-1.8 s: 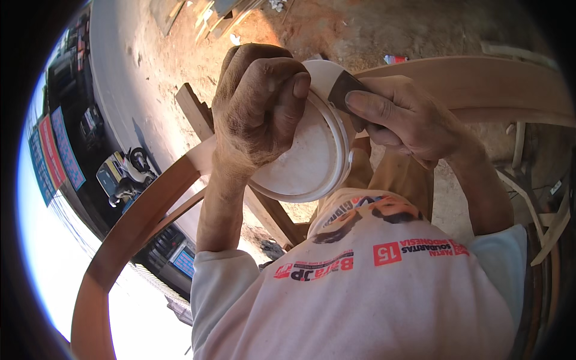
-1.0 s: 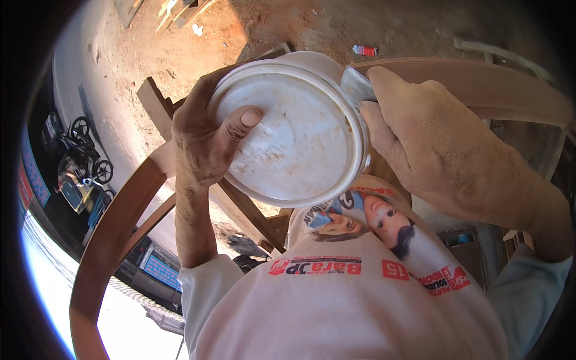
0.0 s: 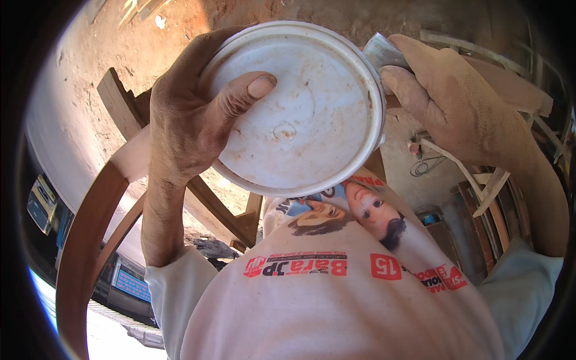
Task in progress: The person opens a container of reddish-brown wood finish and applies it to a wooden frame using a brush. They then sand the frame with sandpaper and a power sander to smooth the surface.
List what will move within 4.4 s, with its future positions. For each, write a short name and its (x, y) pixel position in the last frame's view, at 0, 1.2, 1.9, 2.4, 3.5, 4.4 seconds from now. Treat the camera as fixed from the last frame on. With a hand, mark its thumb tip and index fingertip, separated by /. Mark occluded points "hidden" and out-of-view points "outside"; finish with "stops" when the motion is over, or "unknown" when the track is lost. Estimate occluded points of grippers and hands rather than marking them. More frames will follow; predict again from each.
white plastic bucket: (292, 103) (290, 99) (292, 98) (318, 101) (319, 85) (321, 81)
round white plastic lid: (290, 110) (285, 113) (285, 113) (301, 123) (298, 115) (303, 109)
metal putty knife with wooden handle: (385, 57) (376, 51) (358, 48) (378, 80) (378, 93) (364, 84)
left hand: (276, 83)/(250, 36) (260, 77)/(240, 38) (253, 73)/(232, 39) (314, 66)/(325, 40) (342, 49)/(332, 43) (348, 37)/(339, 35)
right hand: (389, 70)/(386, 55) (377, 63)/(362, 56) (374, 71)/(374, 63) (407, 126)/(399, 107) (399, 146)/(393, 118) (371, 119)/(378, 96)

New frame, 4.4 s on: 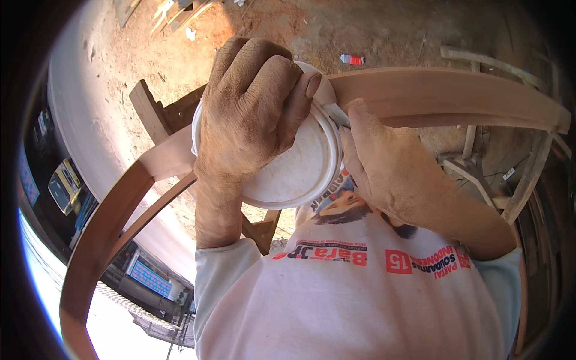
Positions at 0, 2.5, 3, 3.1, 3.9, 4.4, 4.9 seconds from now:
white plastic bucket: (284, 121) (275, 123) (278, 114) (278, 115) (274, 130) (276, 112) (278, 114)
metal putty knife with wooden handle: (337, 115) (332, 71) (333, 87) (333, 94) (335, 80) (323, 81) (338, 100)
left hand: (309, 76)/(297, 78) (181, 127)/(194, 104) (182, 129)/(195, 108) (181, 129)/(197, 106) (190, 121)/(205, 98) (179, 130)/(197, 107) (181, 127)/(200, 102)
right hand: (344, 148)/(352, 126) (333, 79)/(343, 108) (346, 104)/(326, 105) (344, 132)/(327, 123) (342, 126)/(350, 113) (320, 84)/(341, 116) (362, 135)/(357, 123)

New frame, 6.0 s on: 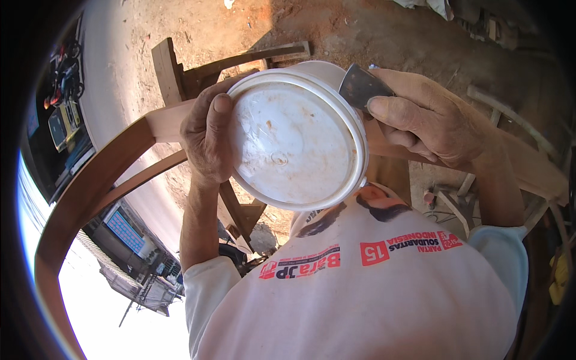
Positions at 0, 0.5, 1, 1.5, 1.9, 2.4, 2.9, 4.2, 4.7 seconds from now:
white plastic bucket: (302, 121) (295, 129) (301, 131) (298, 134) (300, 135) (305, 145) (327, 141) (308, 136) (313, 148)
round white plastic lid: (292, 141) (292, 136) (298, 144) (298, 141) (296, 146) (298, 169) (318, 204) (297, 174) (296, 217)
metal putty knife with wooden handle: (364, 89) (353, 85) (384, 133) (375, 92) (371, 97) (385, 111) (395, 109) (394, 106) (392, 100)
left hand: (221, 96)/(239, 77) (211, 118)/(228, 100) (232, 98)/(252, 83) (237, 90)/(257, 74) (258, 96)/(260, 72) (360, 116)/(347, 100) (351, 167)/(330, 132) (379, 133)/(365, 121) (378, 177)/(352, 155)
right hand: (378, 125)/(369, 127) (378, 143)/(375, 115) (399, 163)/(394, 154) (374, 108)/(393, 127) (379, 102)/(376, 137) (374, 128)/(356, 121) (384, 123)/(368, 120) (367, 128)/(368, 116) (371, 122)/(380, 112)

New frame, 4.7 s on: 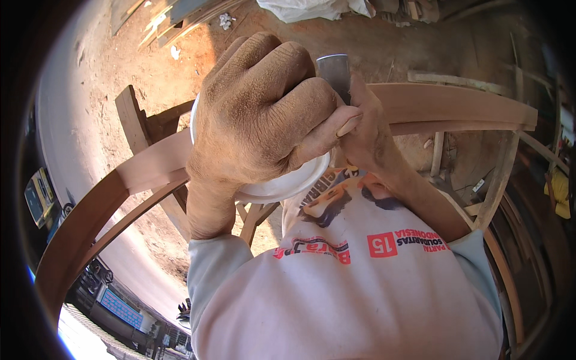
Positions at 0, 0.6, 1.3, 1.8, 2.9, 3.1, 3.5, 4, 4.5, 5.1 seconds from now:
white plastic bucket: (279, 139) (277, 115) (275, 129) (275, 125) (281, 125) (283, 127) (283, 126) (280, 128) (279, 120) (217, 147)
round white plastic lid: (279, 180) (213, 204) (175, 219) (245, 206) (259, 197) (258, 200) (258, 199) (255, 203) (249, 202) (214, 227)
metal putty knife with wooden handle: (335, 76) (323, 77) (345, 81) (287, 123) (280, 136) (266, 129) (278, 112) (287, 127) (347, 133) (394, 131)
left hand: (341, 116)/(312, 102) (335, 182)/(304, 157) (120, 284)/(142, 258) (228, 150)/(201, 109) (230, 141)/(220, 102) (228, 143)/(215, 100) (230, 141)/(218, 98) (226, 146)/(214, 101) (231, 141)/(226, 120) (173, 177)/(165, 149)
right hand: (323, 98)/(328, 93) (322, 86)/(329, 80) (332, 86)/(340, 83) (321, 135)/(313, 110) (291, 129)/(297, 121) (293, 130)/(301, 123) (297, 117)/(303, 112) (308, 134)/(320, 128) (350, 143)/(356, 143) (399, 147)/(385, 137)

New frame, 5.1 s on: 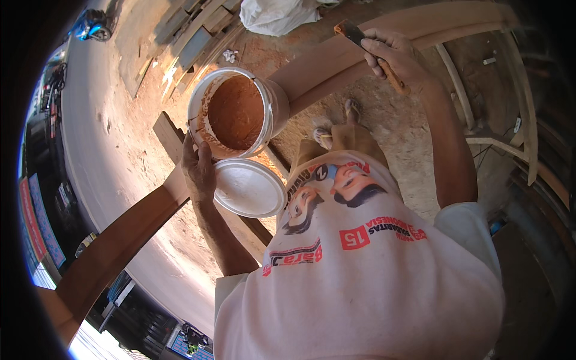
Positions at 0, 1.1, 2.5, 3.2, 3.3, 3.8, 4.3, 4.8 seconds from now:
white plastic bucket: (236, 112) (233, 119) (232, 122) stops
metal putty knife with wooden handle: (356, 37) (348, 61) (340, 57) (377, 47) (379, 53) (391, 46) (387, 49) (397, 37)
left hand: (202, 140)/(194, 124) (201, 147)/(203, 135) (200, 150)/(203, 138) stops
right hand: (366, 43)/(357, 48) (357, 71)/(355, 66) (348, 68)/(350, 65) (380, 53)/(381, 48) (381, 56)/(381, 51) (394, 53)/(394, 45) (392, 58)/(390, 48) (400, 43)/(400, 36)

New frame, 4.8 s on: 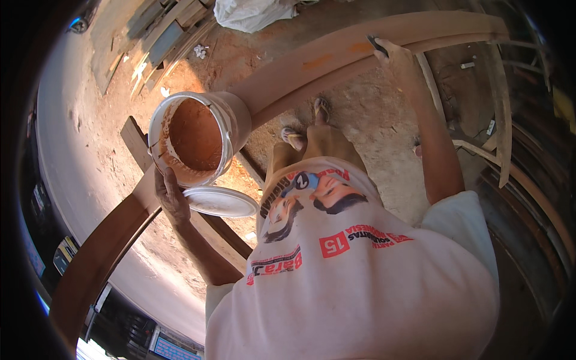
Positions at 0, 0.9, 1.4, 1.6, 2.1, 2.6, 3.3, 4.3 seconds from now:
metal putty knife with wooden handle: (376, 45) (384, 46) (363, 51) (388, 43) (360, 59) (383, 40) (366, 61) (381, 51)
right hand: (379, 52)/(380, 44) (382, 51)/(384, 45) (377, 59)/(370, 51) (397, 48)/(390, 41) (373, 71)/(366, 62) (387, 45)/(385, 37) (373, 72)/(371, 59) (384, 58)/(388, 48)

